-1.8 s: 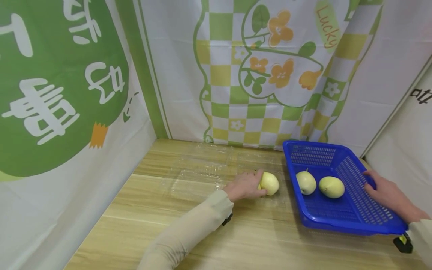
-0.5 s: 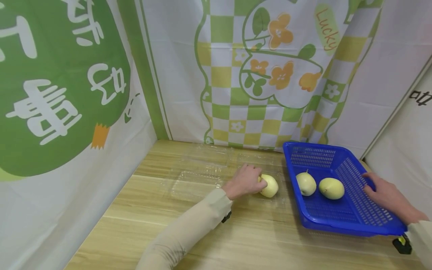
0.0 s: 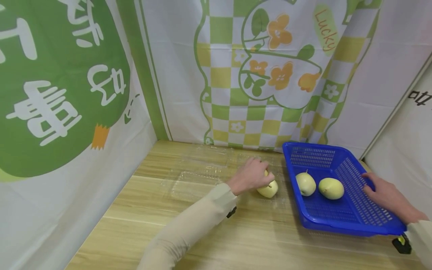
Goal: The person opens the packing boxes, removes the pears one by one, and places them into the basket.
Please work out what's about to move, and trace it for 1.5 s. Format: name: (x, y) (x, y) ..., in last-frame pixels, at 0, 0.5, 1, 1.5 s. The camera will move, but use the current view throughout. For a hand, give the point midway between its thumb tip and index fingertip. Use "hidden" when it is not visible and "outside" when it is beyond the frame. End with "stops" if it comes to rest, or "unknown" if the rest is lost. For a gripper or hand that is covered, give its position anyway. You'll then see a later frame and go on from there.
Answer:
pale yellow pear with stem: (263, 175) (280, 171) (298, 172) (311, 176)
left hand: (262, 173) (279, 169) (295, 170) (310, 173)

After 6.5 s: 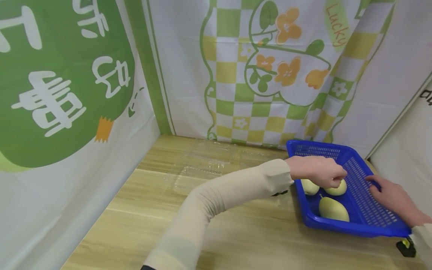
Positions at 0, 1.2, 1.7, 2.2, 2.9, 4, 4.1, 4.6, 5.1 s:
pale yellow pear: (269, 183) (269, 183) (272, 186) (275, 186) (275, 188) (278, 185) (279, 184) (283, 177) (290, 164)
left hand: (326, 181) (278, 179) (272, 183) (272, 186) (273, 188) (273, 187) (274, 186) (278, 179) (283, 168)

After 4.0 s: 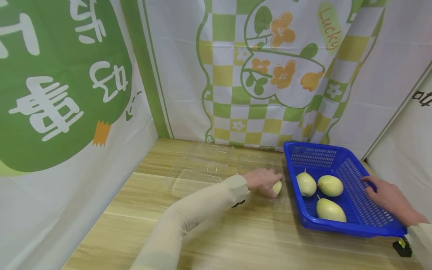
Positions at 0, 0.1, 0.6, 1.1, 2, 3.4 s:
pale yellow pear: (275, 187) (276, 185) (280, 178) (286, 166) (314, 157) hidden
left hand: (271, 188) (271, 187) (275, 180) (280, 170) (310, 161) unknown

